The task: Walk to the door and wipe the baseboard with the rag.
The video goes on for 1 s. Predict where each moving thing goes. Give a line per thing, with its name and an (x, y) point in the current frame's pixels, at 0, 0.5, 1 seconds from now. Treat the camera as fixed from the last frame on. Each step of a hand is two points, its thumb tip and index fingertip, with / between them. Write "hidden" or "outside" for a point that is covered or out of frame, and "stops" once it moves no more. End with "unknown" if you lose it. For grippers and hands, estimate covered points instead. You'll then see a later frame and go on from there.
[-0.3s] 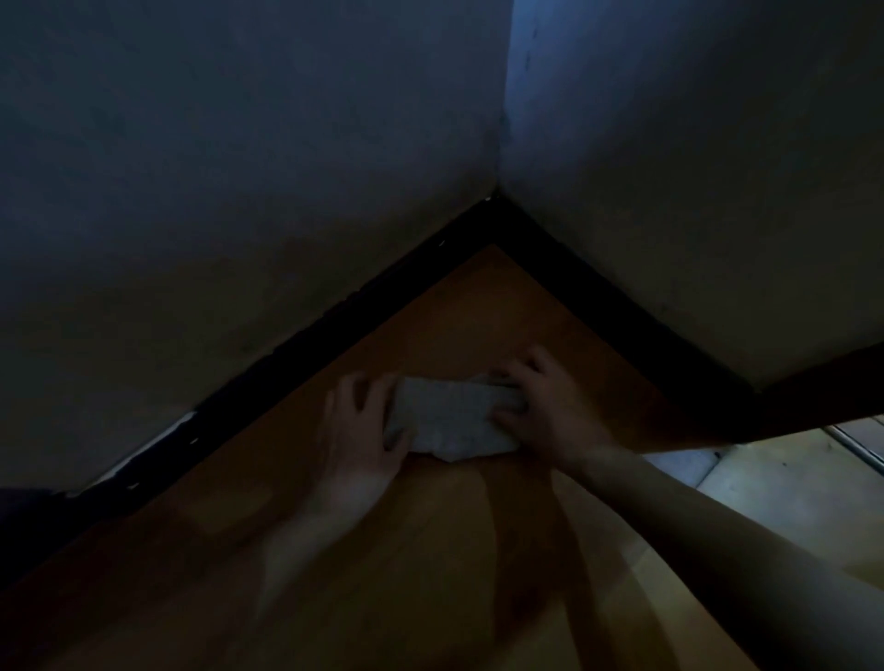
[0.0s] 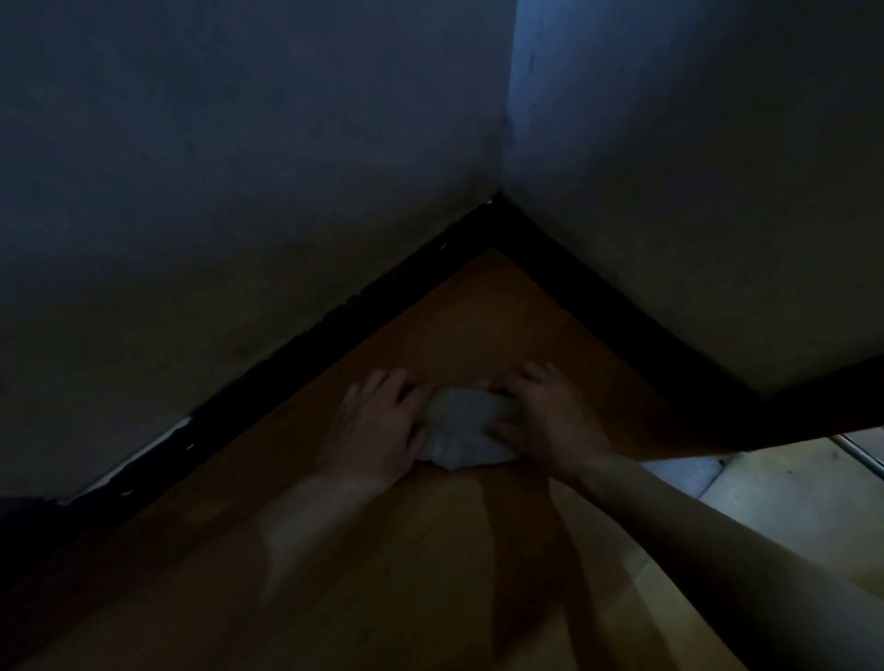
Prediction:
gray folded rag: (466, 426) (457, 459) (455, 450)
left hand: (428, 426)/(434, 380) (440, 512)/(447, 486) (451, 511)/(447, 447)
right hand: (486, 424)/(490, 390) (520, 520)/(519, 485) (491, 468)/(475, 410)

